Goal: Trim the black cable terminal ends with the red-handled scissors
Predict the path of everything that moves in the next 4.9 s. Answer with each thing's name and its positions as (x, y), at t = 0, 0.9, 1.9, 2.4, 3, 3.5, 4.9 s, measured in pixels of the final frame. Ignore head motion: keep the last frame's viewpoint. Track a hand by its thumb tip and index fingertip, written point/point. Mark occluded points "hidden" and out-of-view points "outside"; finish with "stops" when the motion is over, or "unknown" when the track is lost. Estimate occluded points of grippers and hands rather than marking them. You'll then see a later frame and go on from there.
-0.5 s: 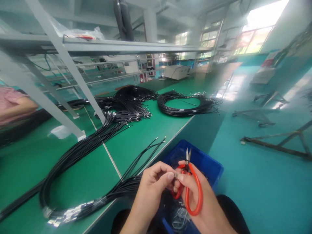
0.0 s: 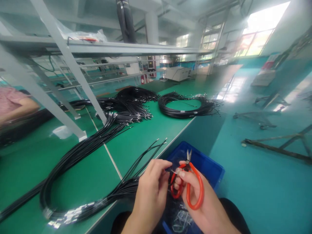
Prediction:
red-handled scissors: (189, 174) (192, 174) (183, 196) (183, 190) (185, 191) (183, 199) (192, 186)
left hand: (169, 173)/(176, 171) (174, 175)/(174, 180) (166, 170)/(169, 169) (171, 172)/(175, 174) (170, 172)/(174, 173) (170, 171)/(174, 171) (171, 172)/(172, 176)
right hand: (180, 168)/(183, 164) (180, 168)/(188, 159) (172, 201)/(173, 194) (169, 189)/(171, 186) (174, 194)/(176, 194) (176, 204)/(178, 196) (180, 186)/(183, 173)

